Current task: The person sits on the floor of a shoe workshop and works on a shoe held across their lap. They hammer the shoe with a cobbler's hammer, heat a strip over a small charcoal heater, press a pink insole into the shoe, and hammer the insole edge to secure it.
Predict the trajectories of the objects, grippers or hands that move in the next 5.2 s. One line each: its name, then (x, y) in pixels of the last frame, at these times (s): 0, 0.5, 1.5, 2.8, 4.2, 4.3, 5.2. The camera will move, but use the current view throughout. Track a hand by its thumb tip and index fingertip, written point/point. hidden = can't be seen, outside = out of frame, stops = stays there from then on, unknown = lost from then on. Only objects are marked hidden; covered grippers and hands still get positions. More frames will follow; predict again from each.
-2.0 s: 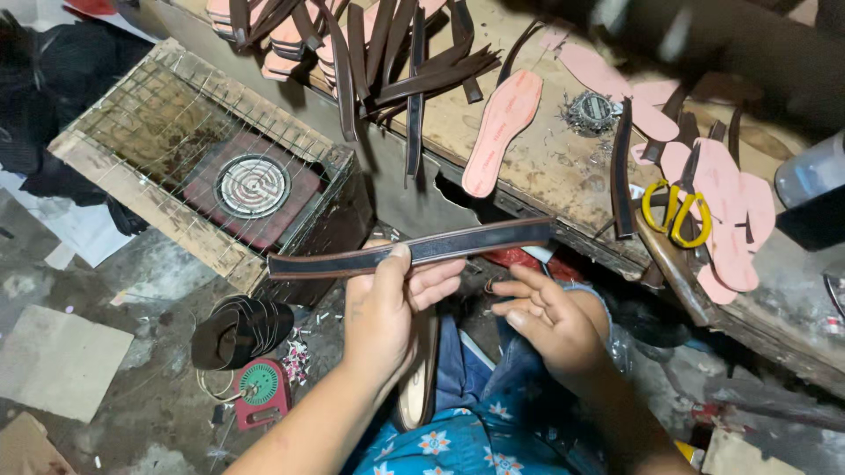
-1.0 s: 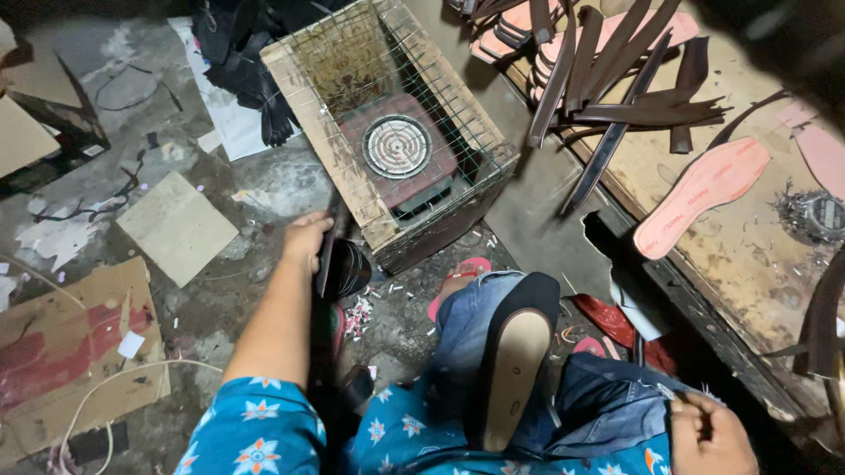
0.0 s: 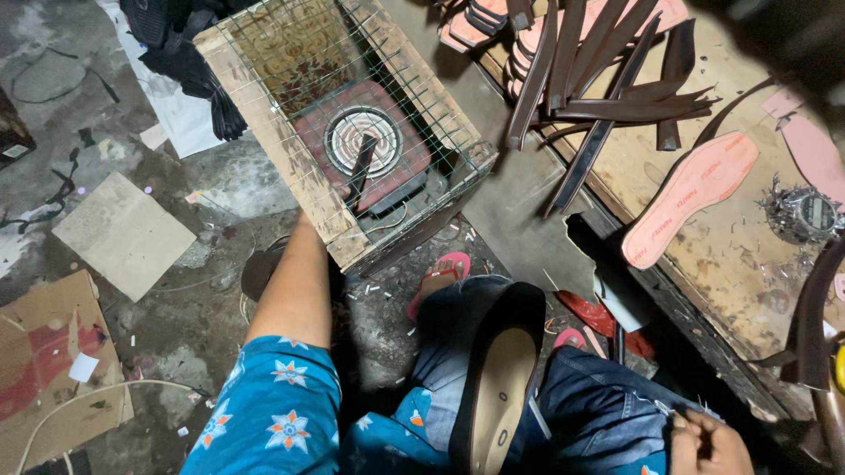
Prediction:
black leather strap with brown edges: (355, 189) (342, 180) (316, 163) (536, 438) outside outside hidden
black shoe on a wooden last: (502, 380) (502, 380) (502, 380) (502, 380) (540, 426) (568, 418) (559, 415)
left hand: (319, 137)/(336, 137) (297, 149)/(293, 151) (289, 148)/(314, 138) (467, 413)/(474, 406) outside outside/(607, 462) outside
right hand: (683, 415)/(692, 416) (674, 412)/(676, 412) (682, 416)/(687, 413) outside outside outside outside

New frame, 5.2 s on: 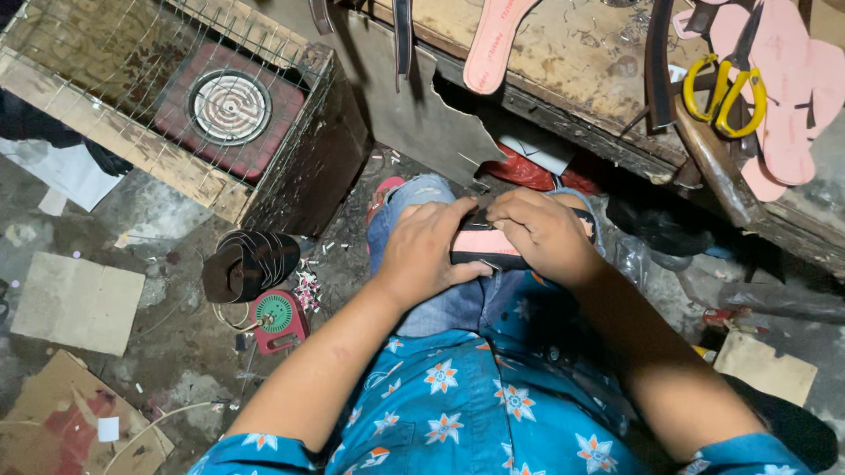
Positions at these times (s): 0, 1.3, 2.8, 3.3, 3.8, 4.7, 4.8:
black leather strap with brown edges: hidden (513, 217) (506, 240) (498, 235) (492, 233) (493, 235) (498, 237)
black shoe on a wooden last: (495, 243) (507, 240) (512, 240) (511, 237) stops
cobbler's hammer with wooden handle: (709, 152) (709, 152) (695, 136) (705, 133) (652, 265) (547, 263) (608, 233)
left hand: (485, 277)/(474, 200) (488, 258)/(484, 247) (485, 260)/(488, 229) (482, 254)/(475, 243) (466, 234)/(455, 219) (462, 229)/(457, 223) (470, 238)/(456, 234)
right hand: (504, 223)/(496, 216) (525, 239)/(504, 229) (622, 177)/(639, 154) (698, 176)/(719, 160) (583, 282)/(590, 253) (553, 296)/(568, 273) (610, 275)/(629, 247)

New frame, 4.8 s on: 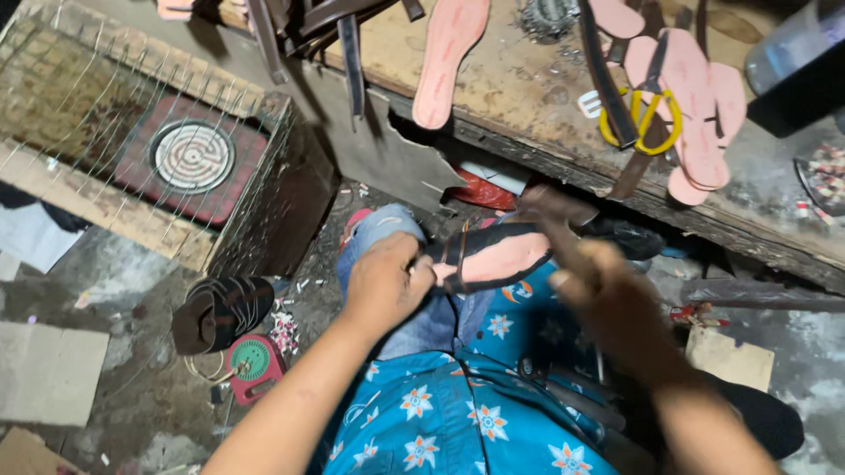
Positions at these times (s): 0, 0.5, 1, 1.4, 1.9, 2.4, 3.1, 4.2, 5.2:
black leather strap with brown edges: (454, 259) (410, 258) (355, 258) (361, 271) (451, 313) (444, 317) (424, 279) (418, 276) (434, 293)
black shoe on a wooden last: (473, 259) (455, 241) (323, 224) (323, 247) (425, 288) (427, 287) (416, 250) (407, 250) (391, 230)
cobbler's hammer with wooden handle: (565, 244) (687, 139) (698, 146) stops
metal pincers with grey handles: (557, 389) (557, 389) (564, 331) (517, 264) (560, 285) (439, 259) (416, 195) (420, 219) (430, 222)
left hand: (428, 262)/(415, 259) (467, 242)/(451, 191) (293, 185)/(301, 157) (285, 226)/(305, 183) (367, 233)/(385, 216) (366, 217)/(396, 223) (371, 186)/(394, 190) (369, 196)/(388, 197) (366, 185)/(383, 186)
right hand: (564, 284)/(579, 256) (672, 195)/(690, 185) (547, 345)/(552, 313) (526, 277)/(530, 255) (558, 318)/(560, 306) (455, 282)/(463, 272) (428, 219)/(441, 202) (432, 235)/(448, 221) (431, 240)/(436, 249)

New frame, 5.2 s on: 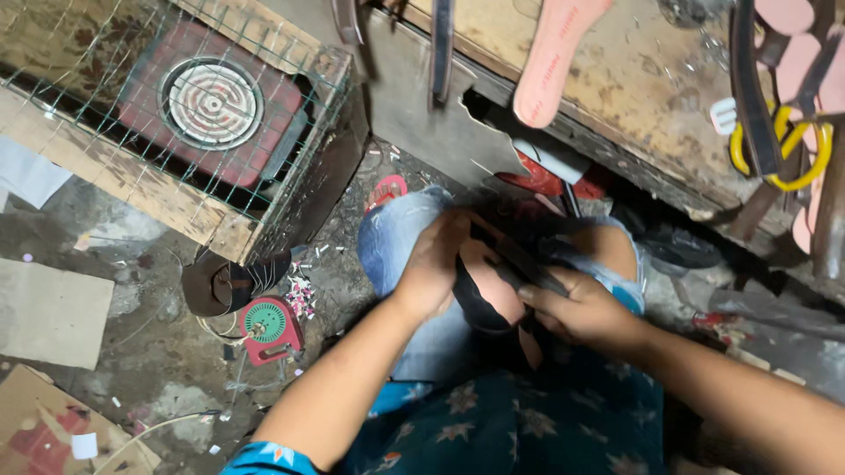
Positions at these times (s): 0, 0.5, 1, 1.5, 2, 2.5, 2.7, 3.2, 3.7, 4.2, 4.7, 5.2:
black leather strap with brown edges: (551, 389) (561, 402) outside hidden hidden hidden hidden hidden hidden hidden hidden hidden
black shoe on a wooden last: (491, 288) (544, 360) (621, 450) outside (631, 355) (620, 345) (619, 341) (636, 345) (642, 342) (640, 341) (649, 406) (609, 405)
cobbler's hammer with wooden handle: (832, 211) (832, 211) (832, 211) (832, 211) (832, 211) outside (834, 183) (720, 341) outside (676, 339) (740, 336) (681, 353)
metal pincers with grey handles: (518, 261) (627, 333) (632, 344) (585, 419) (689, 307) (713, 168) stops
left hand: (464, 226)/(484, 228) (502, 300)/(531, 281) (615, 428)/(621, 354) outside/(656, 402) (672, 375)/(651, 312) (693, 365)/(713, 308) (641, 392)/(691, 295) (651, 382)/(705, 308) (659, 381)/(709, 310) (662, 379)/(709, 306) (672, 445)/(656, 381) (677, 431)/(659, 383)
right hand: (529, 295)/(530, 303) (683, 398)/(678, 355) (644, 395)/(637, 370) outside (744, 395)/(700, 354) outside outside (783, 413)/(767, 407) (755, 400)/(738, 402) (731, 399)/(719, 408) outside outside/(770, 424)

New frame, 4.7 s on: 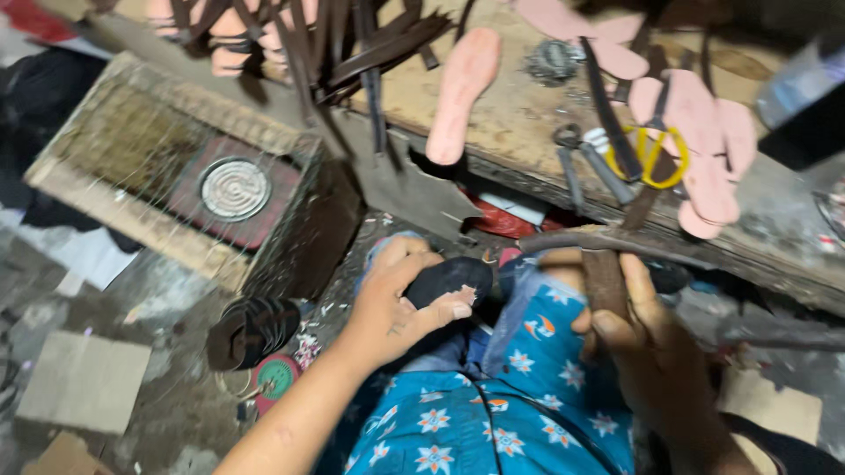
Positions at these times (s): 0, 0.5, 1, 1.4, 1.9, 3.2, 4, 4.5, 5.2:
black leather strap with brown edges: hidden hidden hidden hidden hidden (333, 297) (339, 287) (313, 284) (379, 273)
black shoe on a wooden last: (438, 286) (418, 295) (459, 297) (459, 284) (390, 286) (320, 254) (331, 243) (298, 255) (376, 274)
cobbler's hammer with wooden handle: (605, 284) (545, 305) (592, 307) (635, 294) (529, 276) (531, 237) (469, 250) (574, 163) (667, 147)
left hand: (459, 315)/(442, 268) (468, 308)/(452, 274) (528, 311)/(514, 291) (499, 293)/(484, 266) (413, 286)/(391, 257) (348, 248)/(313, 191) (358, 241)/(340, 200) (280, 221)/(280, 199) (290, 208)/(320, 192)
right hand: (600, 315)/(609, 257) (539, 347)/(536, 295) (586, 345)/(603, 301) (632, 322)/(656, 273) (518, 302)/(528, 236) (507, 265)/(515, 245) (415, 264)/(409, 241) (547, 185)/(569, 162) (483, 264)/(461, 249)

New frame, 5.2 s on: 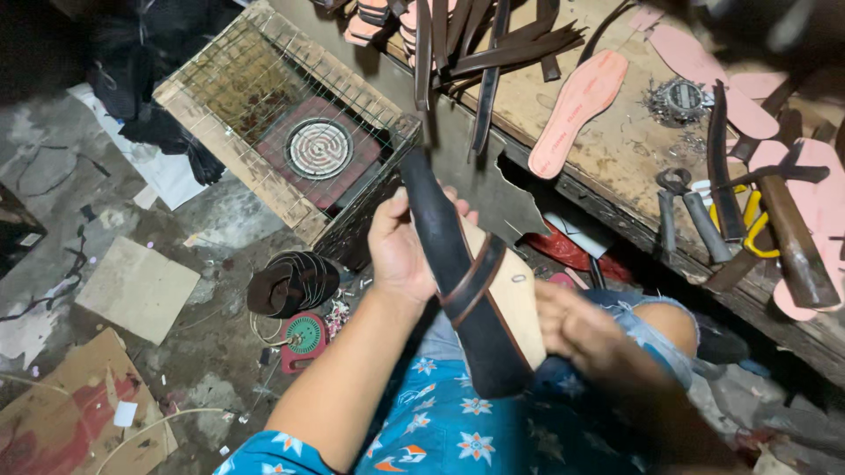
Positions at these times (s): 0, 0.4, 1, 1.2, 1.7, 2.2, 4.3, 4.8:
black leather strap with brown edges: (475, 280) (498, 271) (522, 310) (552, 300) (597, 264) (521, 69) hidden hidden
black shoe on a wooden last: (471, 280) (495, 276) (528, 298) (559, 292) (589, 266) (524, 66) hidden hidden
left hand: (406, 193)/(439, 185) (449, 225)/(524, 247) (490, 238)/(552, 272) (523, 257)/(551, 278) (508, 283)/(520, 273) (421, 124)/(459, 110) outside (529, 279)/(537, 284)
right hand: (580, 299)/(553, 276) (540, 355)/(532, 297) (569, 292)/(573, 229) (626, 244)/(614, 216) (679, 252)/(668, 232) (643, 282)/(644, 273) (634, 245)/(640, 240) (553, 288)/(553, 273)

